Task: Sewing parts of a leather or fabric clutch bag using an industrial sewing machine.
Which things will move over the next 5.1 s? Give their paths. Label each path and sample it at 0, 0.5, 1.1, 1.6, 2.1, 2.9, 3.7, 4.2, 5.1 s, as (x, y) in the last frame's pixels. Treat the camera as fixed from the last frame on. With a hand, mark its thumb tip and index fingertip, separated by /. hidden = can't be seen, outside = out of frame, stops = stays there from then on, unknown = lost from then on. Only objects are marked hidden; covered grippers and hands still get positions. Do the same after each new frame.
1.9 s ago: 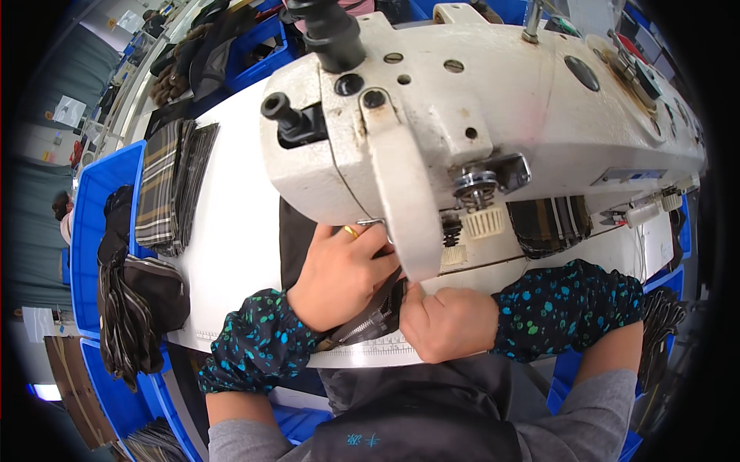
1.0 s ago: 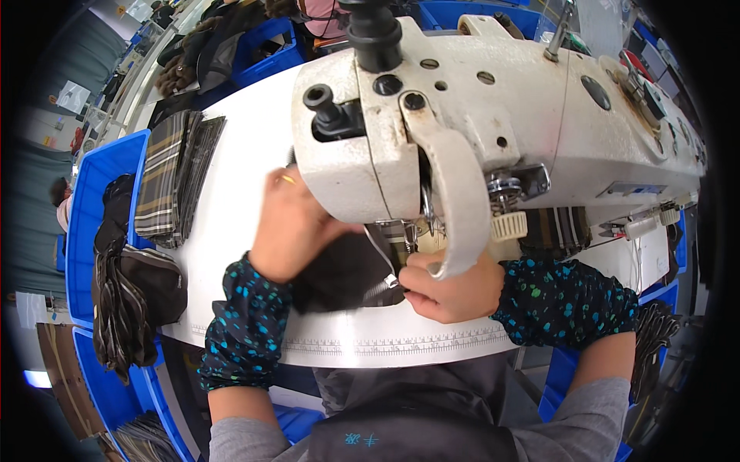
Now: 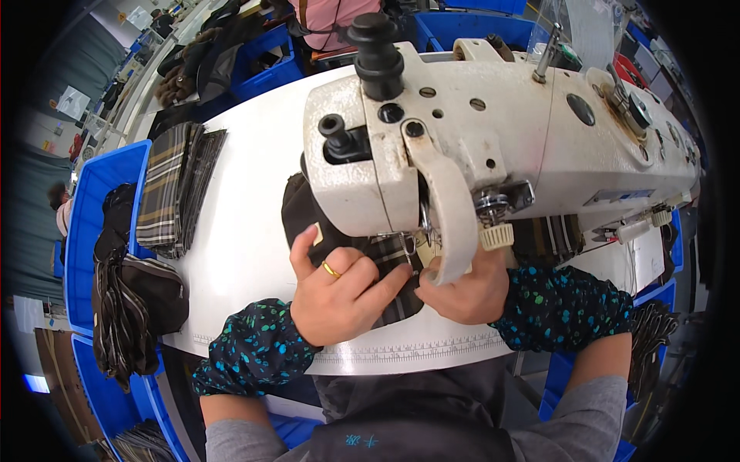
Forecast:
dark inside-out clutch bag: (341, 243) (341, 247) (338, 246) (322, 219) (315, 216) (305, 227) (296, 244) (302, 251) (308, 257)
left hand: (383, 284)/(404, 270) (383, 317)/(402, 295) (387, 313)/(407, 297) (375, 275)/(394, 254) (379, 277)/(393, 250) (378, 273)/(395, 245) (369, 277)/(390, 247) (376, 278)/(398, 246) (373, 294)/(398, 270)
right hand: (435, 282)/(440, 284) (419, 332)/(415, 311) (420, 338)/(413, 316) (415, 298)/(403, 276) (415, 294)/(395, 272) (414, 277)/(402, 262) (413, 297)/(399, 282) (407, 291)/(409, 287) (406, 310)/(404, 299)

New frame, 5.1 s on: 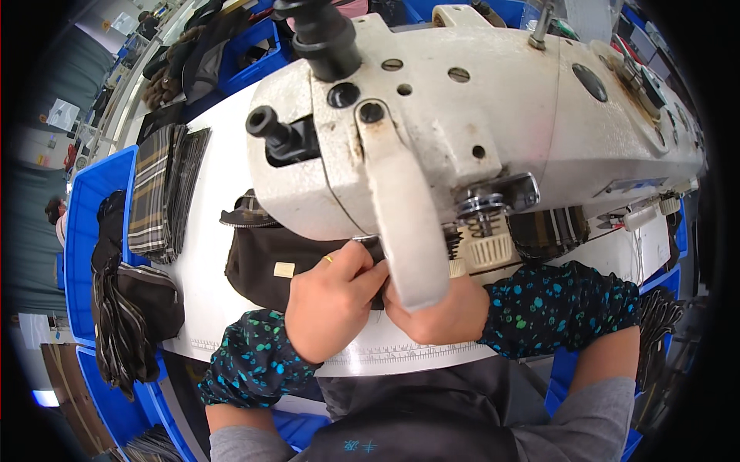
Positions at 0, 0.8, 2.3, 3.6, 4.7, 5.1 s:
dark inside-out clutch bag: (295, 256) (303, 267) (301, 247) (287, 238) (284, 243) (284, 236)
left hand: (365, 291)/(389, 266) (382, 294)/(396, 258) (388, 263)/(398, 234) (368, 264)/(377, 246) (370, 269)/(383, 246) (372, 256)/(384, 235)
right hand: (400, 307)/(399, 295) (407, 314)/(414, 301) (417, 288)/(409, 270) (410, 276)/(393, 256) (415, 297)/(402, 277) (418, 293)/(409, 277)

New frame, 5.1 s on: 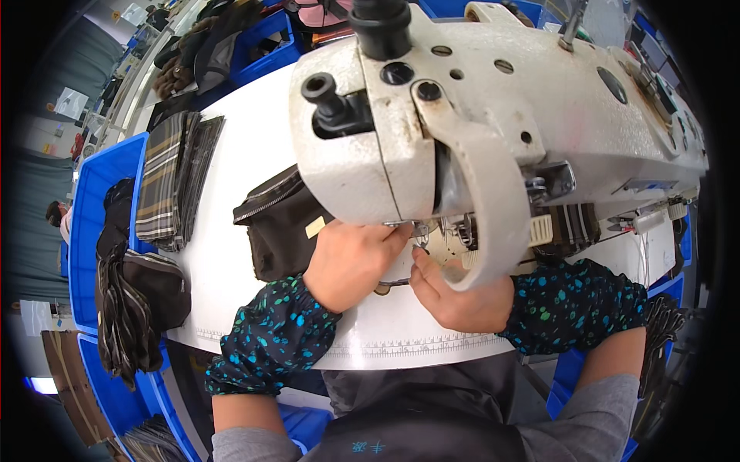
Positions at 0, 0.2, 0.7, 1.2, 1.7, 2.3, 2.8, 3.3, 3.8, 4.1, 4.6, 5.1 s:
dark inside-out clutch bag: (298, 225) (298, 225) (297, 221) (326, 270) (359, 320) (361, 327) (374, 323) (365, 274) (365, 296) (367, 287) (368, 277) (364, 263)
left hand: (387, 249)/(399, 228) (387, 245)/(396, 230) (385, 243)/(396, 225) (371, 260)/(391, 237) (388, 265)/(392, 246) (399, 272)/(409, 244) (401, 259)/(404, 240) (398, 341)/(405, 297) (376, 370)/(392, 348) (388, 369)/(398, 353) (407, 344)/(414, 302) (408, 317)/(397, 262)
right hand: (432, 288)/(423, 271) (431, 286)/(425, 272) (430, 286)/(426, 271) (418, 284)/(413, 270) (406, 315)/(405, 295) (418, 305)/(415, 295) (427, 293)/(432, 284) (422, 375)/(411, 363) (427, 383)/(428, 375) (427, 378)/(425, 362) (437, 377)/(424, 357) (437, 363)/(426, 342)

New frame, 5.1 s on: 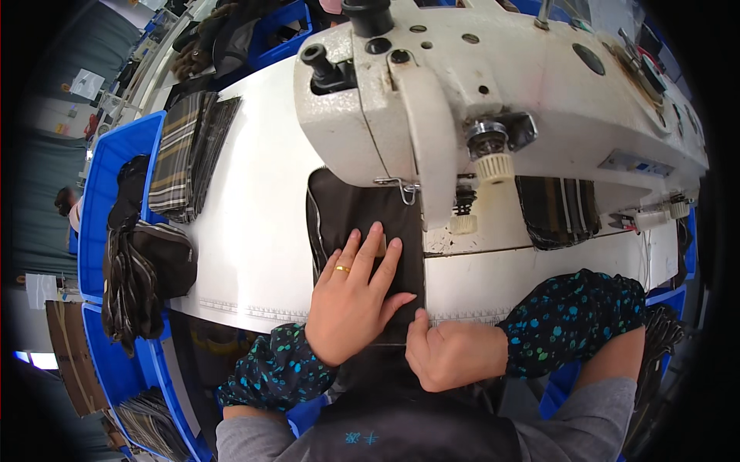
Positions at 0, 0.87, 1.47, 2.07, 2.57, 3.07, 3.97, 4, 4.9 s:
dark inside-out clutch bag: (364, 237) (371, 215) (345, 198) (324, 177) (395, 289) (639, 385) (638, 379) stops
plaid fabric panel: (179, 152) (179, 152) (179, 152) (179, 152) (179, 152) (179, 152) (169, 155) (173, 152) (273, 247)
left hand: (405, 296)/(398, 240) (390, 251)/(393, 219) (379, 239)/(398, 220) (366, 208)/(382, 191) (423, 368)/(443, 362) (392, 324)/(399, 314) (184, 182)/(179, 180) (187, 181)/(182, 180) (311, 229)/(312, 239)
right hand: (431, 346)/(421, 322) (420, 266)/(428, 262) (436, 251)/(423, 230) (433, 251)/(435, 246) (387, 289)/(381, 256) (627, 384)/(641, 353) (534, 318)/(543, 296) (528, 316)/(536, 295) (474, 310)/(474, 296)

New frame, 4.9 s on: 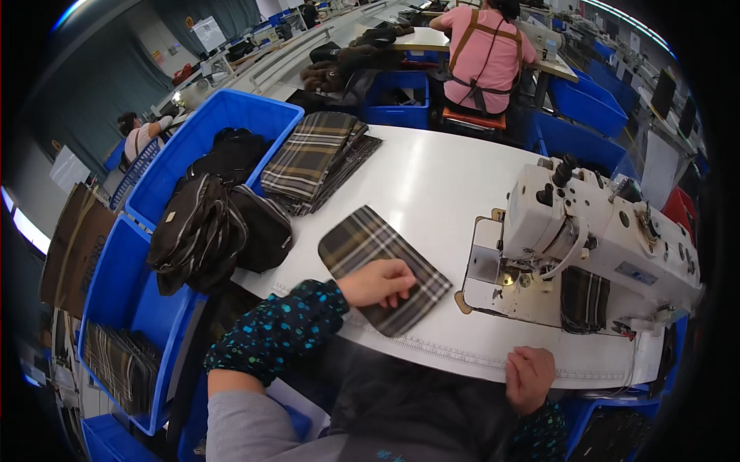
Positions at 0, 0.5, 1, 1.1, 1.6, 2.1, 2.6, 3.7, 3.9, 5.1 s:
plaid fabric panel: (382, 269) (420, 286) (425, 278) (428, 278) (430, 278) (430, 278) (430, 278) (430, 278) (430, 278) hidden
dark-lined zippered bag piece: (180, 229) (182, 226) (181, 193) (189, 166) (382, 402) (403, 435) (431, 424) (411, 291) (414, 293) (410, 300)
left hand: (411, 269)/(403, 278) (244, 202)/(234, 197) (177, 186)/(166, 208) (172, 185)/(161, 212) (327, 391)/(308, 380) (403, 426)/(402, 429) (333, 413)/(345, 409) (463, 282)/(459, 267) (464, 285)/(468, 274) (469, 287)/(464, 276)
right hand: (506, 368)/(511, 355) (451, 343)/(462, 317) (462, 324)/(465, 296) (463, 325)/(467, 297) (454, 411)/(463, 402) (412, 437)/(418, 430) (530, 426)/(538, 403) (472, 340)/(470, 327) (475, 336)/(474, 321) (482, 326)/(479, 310)

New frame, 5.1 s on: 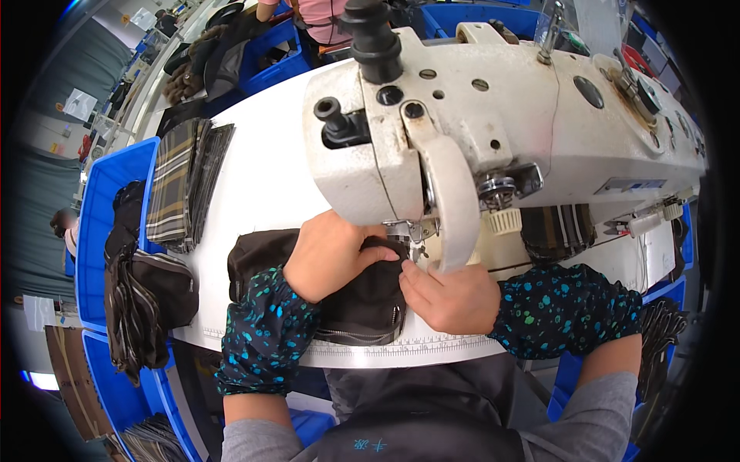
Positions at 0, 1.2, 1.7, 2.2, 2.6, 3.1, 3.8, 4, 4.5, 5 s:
dark-lined zippered bag piece: (330, 289) (332, 281) (333, 277) (338, 271) (320, 252) (325, 244) (326, 253) (324, 245) (320, 240) (319, 240)
left hand: (385, 252)/(375, 239) (380, 239)/(376, 216) (385, 230)/(385, 215) (391, 212)/(392, 206) (401, 264)/(390, 226) (385, 292)/(403, 261) (396, 298)/(413, 266) (399, 278)/(411, 248) (396, 264)/(409, 244) (401, 270)/(414, 248)
right hand: (421, 294)/(408, 277) (415, 297)/(409, 275) (425, 287)/(416, 266) (436, 269)/(423, 251) (434, 254)/(416, 238) (423, 310)/(415, 292) (430, 318)/(422, 300) (427, 303)/(425, 282) (428, 296)/(418, 271) (427, 298)/(418, 277)

